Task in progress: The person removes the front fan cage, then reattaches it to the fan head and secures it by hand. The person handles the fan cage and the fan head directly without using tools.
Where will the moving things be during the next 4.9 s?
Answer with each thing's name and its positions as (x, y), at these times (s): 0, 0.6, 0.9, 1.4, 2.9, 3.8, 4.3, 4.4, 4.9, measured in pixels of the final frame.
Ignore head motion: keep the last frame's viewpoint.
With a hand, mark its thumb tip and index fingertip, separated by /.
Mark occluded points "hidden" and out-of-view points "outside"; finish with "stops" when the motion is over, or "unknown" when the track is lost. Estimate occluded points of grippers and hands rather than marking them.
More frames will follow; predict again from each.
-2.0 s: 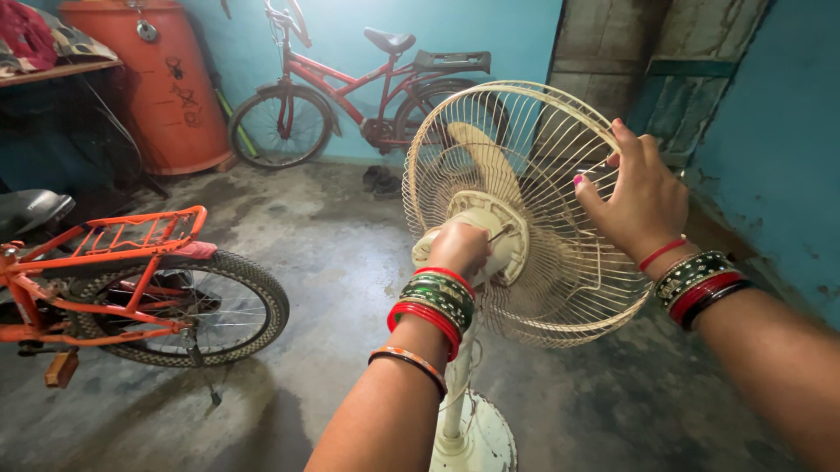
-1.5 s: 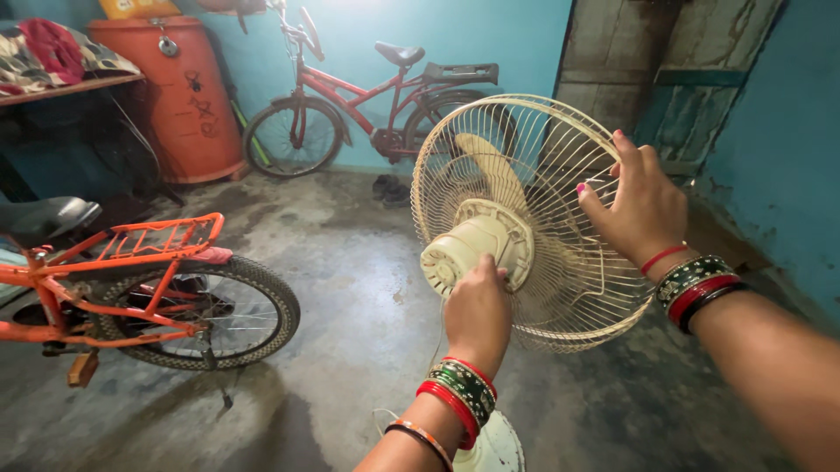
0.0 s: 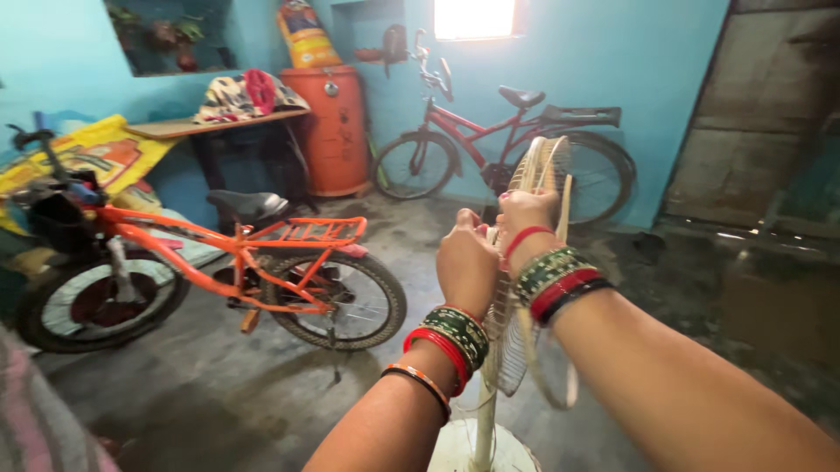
cream fan cage rim ring: (551, 269) (490, 301) (490, 306) (517, 301) (480, 249) (485, 254) (482, 251) (486, 261) (486, 261)
cream pedestal fan: (509, 269) (455, 291) (477, 285) (481, 274) (474, 273) (472, 273) (463, 268) stops
thin screwdriver: hidden hidden hidden hidden (312, 228) (321, 254) (326, 269) (339, 252) (409, 234)
left hand: (482, 226)/(480, 223) (374, 227)/(370, 225) (380, 225)/(375, 224) (394, 206)/(386, 197) (319, 245)/(333, 245) (322, 288)/(296, 286) (326, 287)/(314, 268) (339, 274)/(328, 249) (404, 254)/(400, 220)
right hand: (508, 194)/(520, 188) (433, 203)/(439, 214) (492, 193)/(489, 139) (488, 169)/(498, 163) (613, 205)/(590, 205) (614, 241)/(605, 247) (592, 224)/(628, 213) (567, 227)/(604, 199) (489, 242)/(503, 193)

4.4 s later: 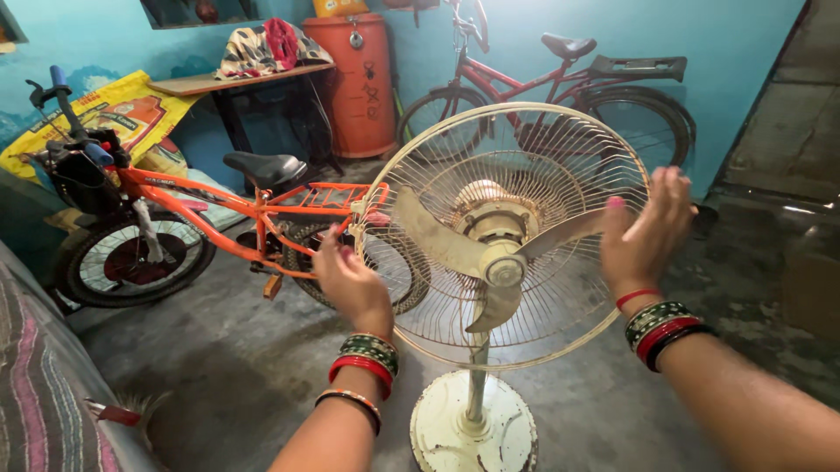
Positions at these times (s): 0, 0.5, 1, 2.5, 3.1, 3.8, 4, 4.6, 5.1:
thin screwdriver: (341, 228) (419, 211) hidden hidden outside stops
left hand: (345, 250)/(333, 223) (415, 233)/(411, 194) (268, 239)/(266, 227) outside outside unknown
right hand: (612, 204)/(662, 173) (515, 221)/(536, 164) (346, 256)/(343, 189) outside outside outside outside outside outside

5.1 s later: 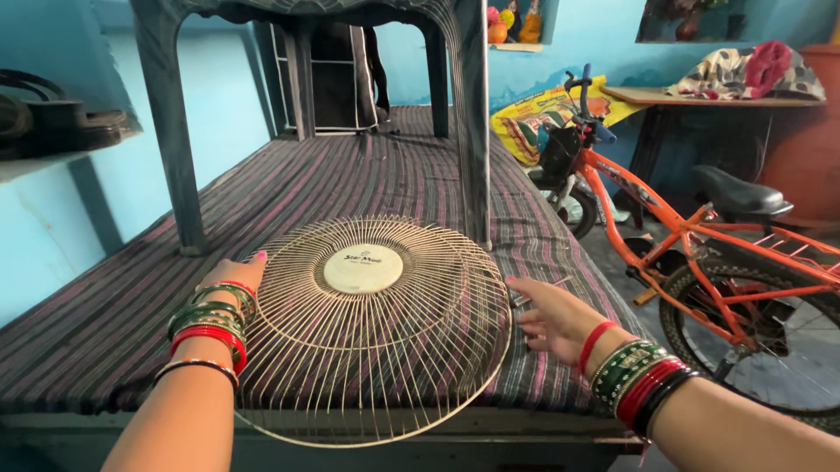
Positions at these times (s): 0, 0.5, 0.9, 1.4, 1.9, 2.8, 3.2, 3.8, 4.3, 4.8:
front wire fan cage with logo disc: (367, 304) (382, 280) (431, 263) outside outside outside outside outside outside outside
left hand: (263, 255)/(234, 278) (256, 216)/(229, 238) (285, 116)/(265, 131) outside/(681, 11) outside outside outside outside outside outside
right hand: (506, 279)/(518, 296) (539, 261)/(544, 273) (601, 269)/(592, 287) outside outside unknown

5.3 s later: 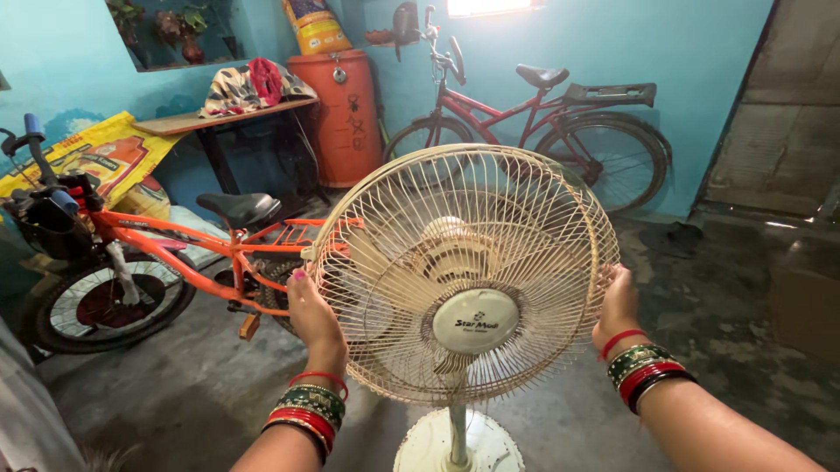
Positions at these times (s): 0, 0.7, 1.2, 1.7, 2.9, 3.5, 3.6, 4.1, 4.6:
front wire fan cage with logo disc: (467, 286) (468, 285) (469, 284) (466, 286) (462, 307) (454, 301) (452, 302) (459, 311) (466, 303)
cream fan cage rim ring: (459, 273) (459, 272) (461, 267) (457, 275) (415, 279) (409, 272) (404, 272) (407, 272) (429, 261)
left hand: (297, 274)/(309, 265) (299, 266)/(303, 254) (296, 278)/(317, 278) (293, 271)/(308, 282) (295, 292)/(308, 308) (261, 263)/(282, 267) (253, 260)/(273, 260) (284, 225)/(297, 241) (361, 150)/(372, 149)
right hand: (619, 267)/(599, 266) (621, 268)/(602, 266) (621, 255)/(608, 254) (623, 261)/(608, 262) (612, 288)/(597, 289) (635, 276)/(616, 281) (637, 276)/(622, 285) (636, 279)/(627, 317) (637, 277)/(621, 308)

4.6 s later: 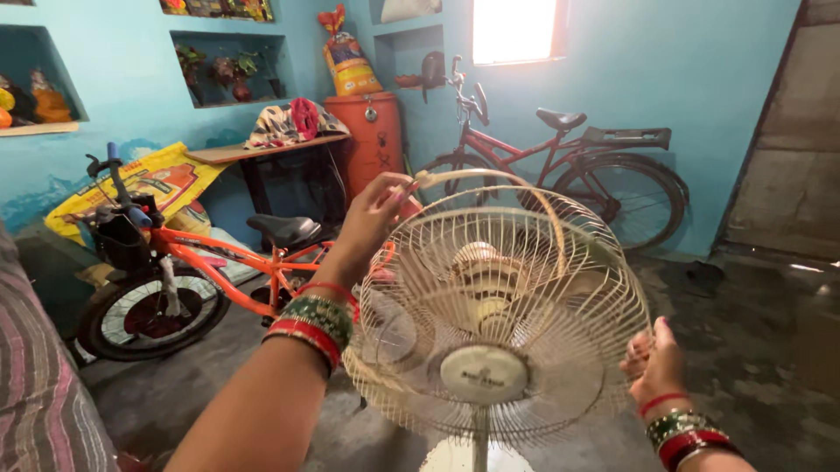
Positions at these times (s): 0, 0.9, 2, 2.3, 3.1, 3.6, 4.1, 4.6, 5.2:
front wire fan cage with logo disc: (492, 334) (513, 330) (506, 326) (506, 328) (485, 320) (498, 319) stops
cream fan cage rim ring: (462, 291) (500, 304) (508, 316) (509, 332) (491, 310) (499, 304) stops
left hand: (406, 190)/(415, 189) (443, 206)/(426, 228) (464, 207)/(443, 230) (465, 206)/(444, 229) (342, 255)/(366, 262) (344, 280)/(355, 294) (350, 286)/(355, 299) (350, 285)/(352, 297) (350, 289)/(356, 303)
right hand: (662, 316)/(647, 345) (690, 276)/(667, 303) (633, 245)/(621, 293) (680, 274)/(632, 304) (630, 235)/(616, 258) (628, 218)/(626, 248) (629, 220)/(628, 236) (651, 226)/(634, 246) (632, 236)/(628, 257)

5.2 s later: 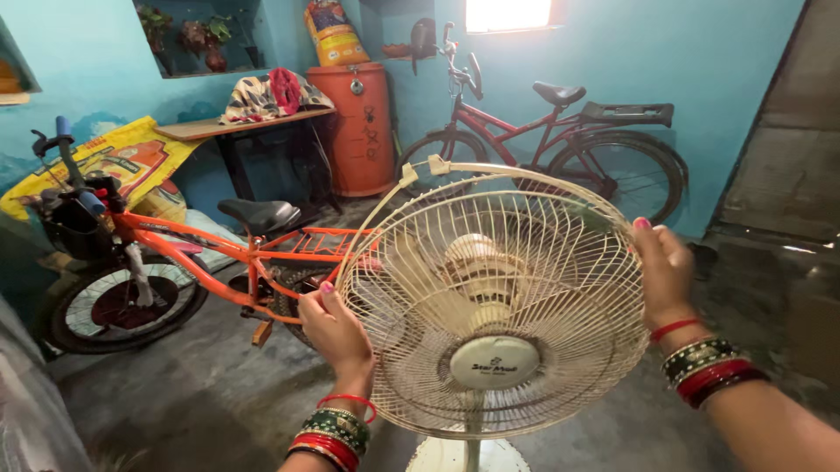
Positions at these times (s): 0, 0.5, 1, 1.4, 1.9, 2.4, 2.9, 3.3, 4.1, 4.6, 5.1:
front wire fan cage with logo disc: (492, 321) (470, 331) (231, 345) outside outside outside outside outside outside stops
cream fan cage rim ring: (492, 299) (477, 307) (237, 297) outside outside outside outside (51, 259) outside (302, 278) (493, 307)
left hand: (325, 284)/(333, 299) (298, 281)/(316, 293) outside unknown
right hand: (642, 224)/(636, 248) (615, 232)/(611, 257) (451, 215)/(441, 247) (204, 257)/(200, 309) (71, 232)/(67, 300) (143, 223)/(136, 279) (190, 179)/(189, 217) (210, 200)/(214, 238) (254, 171)/(246, 217) (476, 175)/(469, 189) (630, 226)/(634, 228)

